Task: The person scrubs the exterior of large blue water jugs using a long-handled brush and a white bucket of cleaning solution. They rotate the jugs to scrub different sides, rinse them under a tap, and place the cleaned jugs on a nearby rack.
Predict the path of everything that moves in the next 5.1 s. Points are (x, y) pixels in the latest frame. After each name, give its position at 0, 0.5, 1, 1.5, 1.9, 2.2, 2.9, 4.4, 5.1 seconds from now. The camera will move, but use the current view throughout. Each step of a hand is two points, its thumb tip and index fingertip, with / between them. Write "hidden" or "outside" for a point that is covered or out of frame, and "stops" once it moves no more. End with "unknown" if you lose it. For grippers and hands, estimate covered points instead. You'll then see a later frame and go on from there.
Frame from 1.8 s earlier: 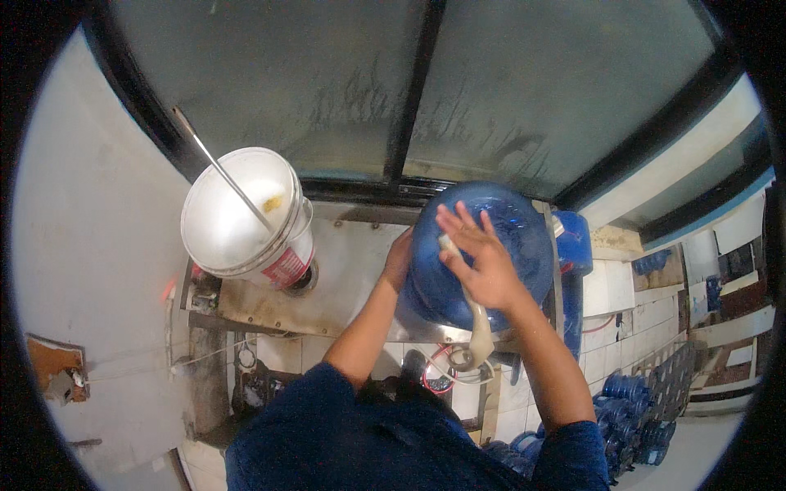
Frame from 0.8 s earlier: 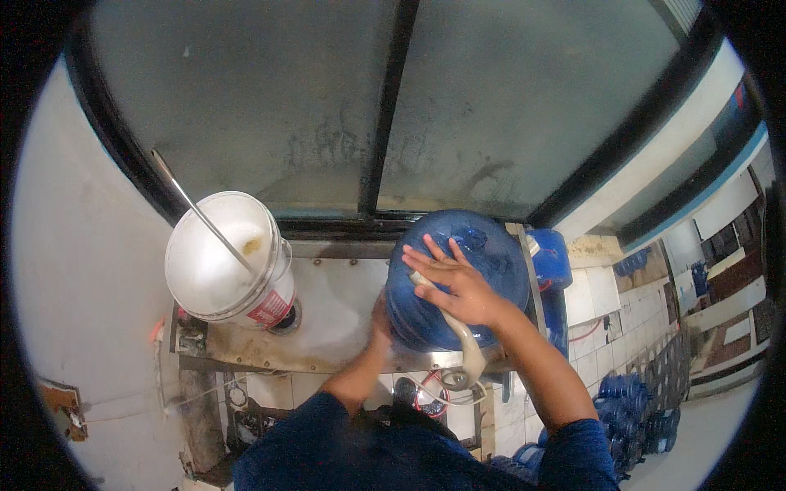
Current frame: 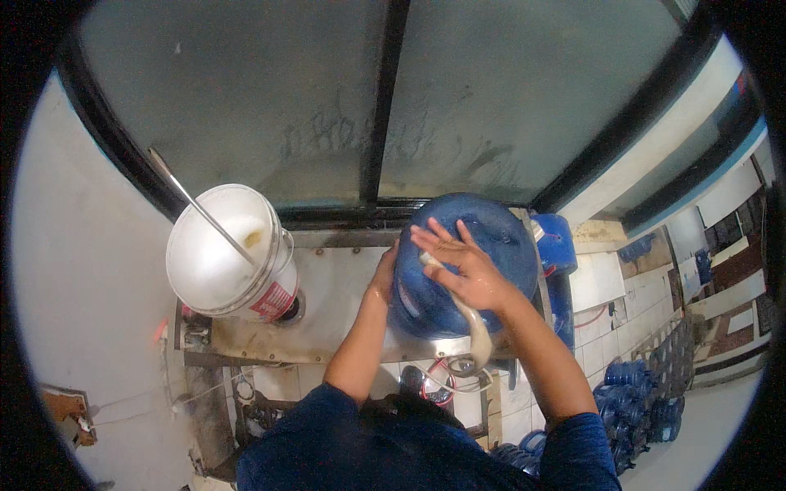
beige water hose: (474, 320) (471, 320) (472, 325) (473, 328) (473, 326) (473, 328) hidden (454, 325) (454, 324)
left hand: (400, 244)/(418, 242) (390, 247)/(404, 240) (416, 195)/(437, 192) (390, 261)/(407, 258) (394, 261)/(411, 259) (394, 297)/(405, 292) (389, 275)/(402, 268) (397, 239)/(407, 221) (394, 245)/(411, 228)

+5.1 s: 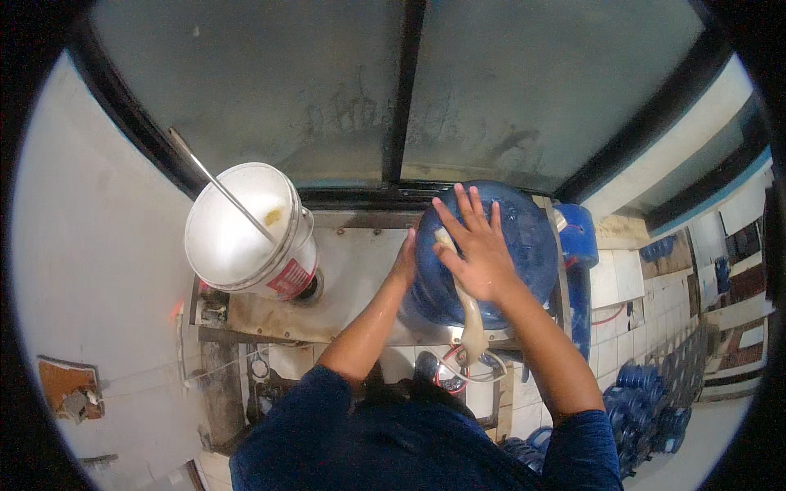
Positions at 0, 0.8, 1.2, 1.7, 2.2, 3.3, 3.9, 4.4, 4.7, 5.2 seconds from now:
left hand: (415, 227)/(432, 211) (430, 222)/(444, 221) (422, 239)/(435, 231) (411, 269)/(423, 263) (405, 283)/(418, 274) (404, 255)/(420, 238) (424, 215)/(430, 198) (423, 222)/(434, 215) unknown

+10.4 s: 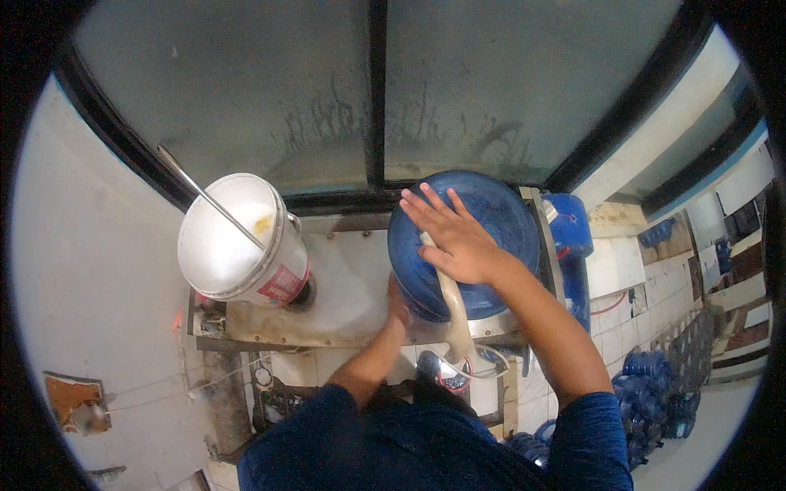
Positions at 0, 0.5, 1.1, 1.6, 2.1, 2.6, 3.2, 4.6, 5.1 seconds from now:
beige water hose: (454, 306) (451, 300) (447, 300) (450, 300) (508, 313) (505, 303) (497, 296) stops
left hand: (398, 267)/(413, 259) (396, 268)/(408, 260) (405, 201)/(416, 181) (408, 198)/(404, 182) (497, 372)/(494, 361) (535, 274)/(535, 294) (576, 318)/(578, 289) (372, 200)/(353, 198) (519, 249)/(502, 213)
right hand: (423, 254)/(404, 203) (425, 238)/(412, 190) (429, 249)/(416, 198) (480, 243)/(498, 234) (538, 249)/(539, 240) (520, 357)/(516, 345) (517, 312)/(529, 283) (501, 197)/(482, 186) (505, 198)/(487, 186)

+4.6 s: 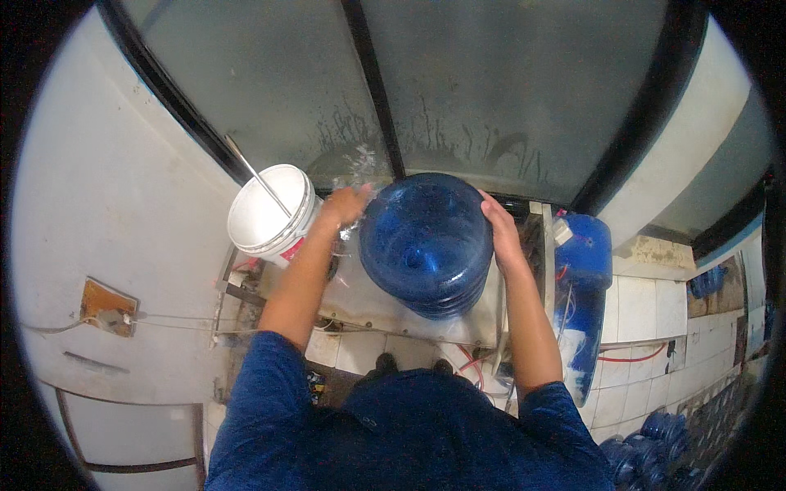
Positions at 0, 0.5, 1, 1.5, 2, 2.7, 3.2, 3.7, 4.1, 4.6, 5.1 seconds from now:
large blue water jug: (427, 245) (429, 244) (435, 242) (428, 240) (436, 238) (489, 355) (456, 462) outside (536, 485) (603, 481) (652, 456)
left hand: (376, 195)/(366, 193) (484, 250)/(475, 216) (410, 187)/(391, 171) (407, 175)/(391, 179) (385, 178)/(404, 180) (454, 296)/(493, 280) (486, 440)/(493, 423) (512, 465)/(503, 467) (570, 436)/(561, 446) (621, 474)/(625, 449) (670, 450)/(681, 422)
right hand: (484, 203)/(477, 193) (490, 204)/(482, 194) (492, 198)/(479, 191) (496, 258)/(491, 264) (488, 280)/(469, 275) (486, 393)/(481, 372) outside outside outside outside (651, 484)/(651, 476)

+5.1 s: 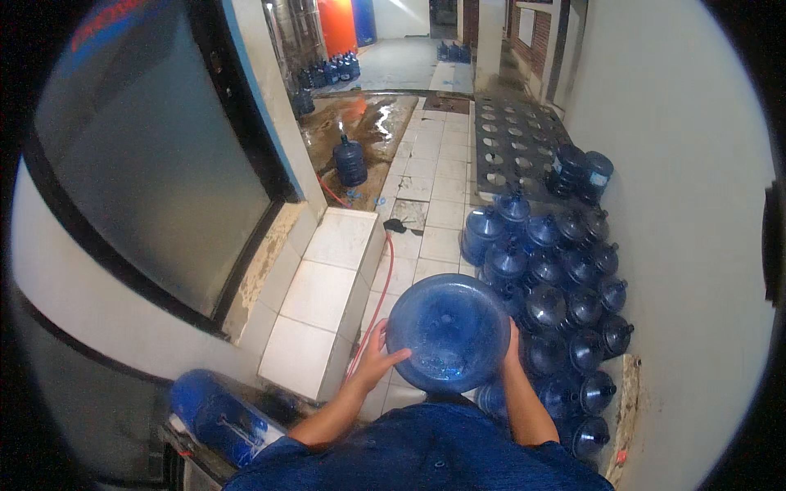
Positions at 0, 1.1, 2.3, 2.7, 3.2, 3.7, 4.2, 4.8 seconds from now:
large blue water jug: (448, 334) (446, 138) (507, 108) (530, 143) (541, 152) stops
left hand: (409, 353)/(387, 320) (423, 152)/(417, 143) (497, 112)/(504, 113) (527, 145)/(527, 148) (521, 162)/(529, 163) (483, 159)/(486, 164) (476, 160)/(477, 163) (495, 200)/(502, 209)
right hand: (505, 314)/(493, 314) (473, 162)/(488, 162) (509, 131)/(524, 144) (527, 160)/(537, 175) (526, 170)/(543, 176) (503, 187)/(506, 200) (398, 204)/(398, 211) (385, 223)/(385, 225)

